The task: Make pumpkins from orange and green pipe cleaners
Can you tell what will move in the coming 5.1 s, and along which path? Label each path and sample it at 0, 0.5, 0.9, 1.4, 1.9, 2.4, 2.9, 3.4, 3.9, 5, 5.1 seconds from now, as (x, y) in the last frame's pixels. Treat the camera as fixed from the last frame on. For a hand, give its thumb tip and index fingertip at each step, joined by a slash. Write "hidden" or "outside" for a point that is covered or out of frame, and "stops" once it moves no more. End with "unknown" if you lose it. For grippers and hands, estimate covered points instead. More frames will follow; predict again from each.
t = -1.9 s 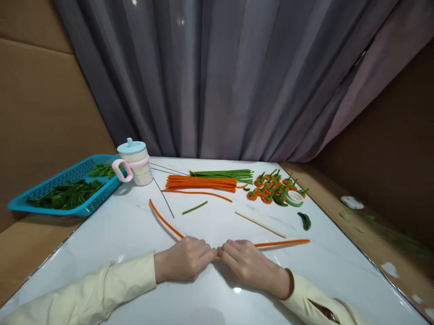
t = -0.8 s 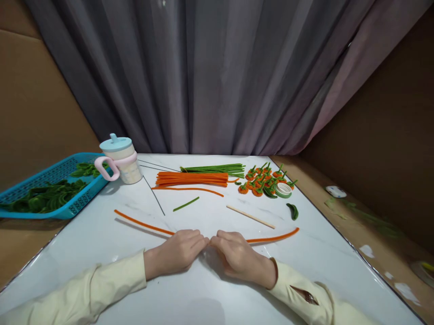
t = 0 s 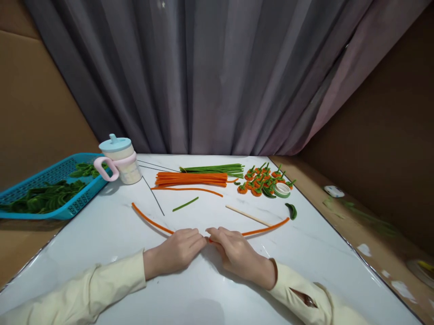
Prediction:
left hand: (201, 245)/(203, 251) (202, 247)/(201, 253) (202, 249)/(201, 257) (202, 240)/(210, 234) (201, 238)/(206, 238) (195, 230)/(202, 237) (200, 240)/(207, 243) (200, 235)/(204, 237) (204, 238)/(201, 243) (197, 237)/(206, 239) (198, 238)/(205, 240)
right hand: (219, 242)/(206, 234) (221, 248)/(207, 243) (221, 248)/(208, 247) (220, 234)/(212, 240) (213, 241)/(210, 241) (214, 236)/(212, 239) (217, 245)/(215, 249) (215, 237)/(209, 232) (215, 236)/(211, 235) (217, 238)/(214, 244) (218, 239)/(213, 244)

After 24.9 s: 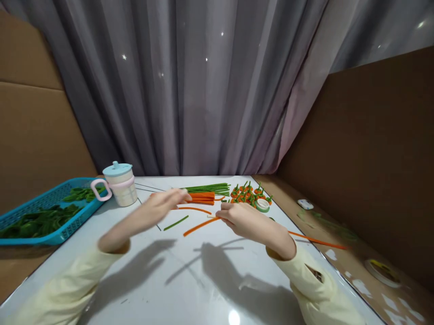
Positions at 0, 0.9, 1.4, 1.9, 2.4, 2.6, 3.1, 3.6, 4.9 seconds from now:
long joined orange pipe cleaner: (275, 228) (257, 182) (221, 165) (213, 165) (197, 167) (187, 185) (188, 177) (192, 168) (185, 170)
wooden stick: (220, 219) (236, 248) (240, 254) (253, 279) (252, 257) (247, 248) (219, 229) (230, 229) (222, 227)
left hand: (190, 195)/(193, 202) (211, 238)/(213, 250) (211, 250)/(213, 262) (211, 273)/(225, 283) (223, 249)/(207, 260) (219, 240)/(209, 257) (211, 225)/(204, 243) (205, 213)/(205, 226) (204, 221)/(201, 232)
right hand: (228, 216)/(226, 225) (242, 203)/(225, 199) (223, 207)/(201, 201) (212, 216)/(193, 215) (196, 229)/(185, 223) (214, 204)/(193, 196) (222, 239)/(214, 237) (204, 238)/(216, 237) (207, 232)/(213, 234)

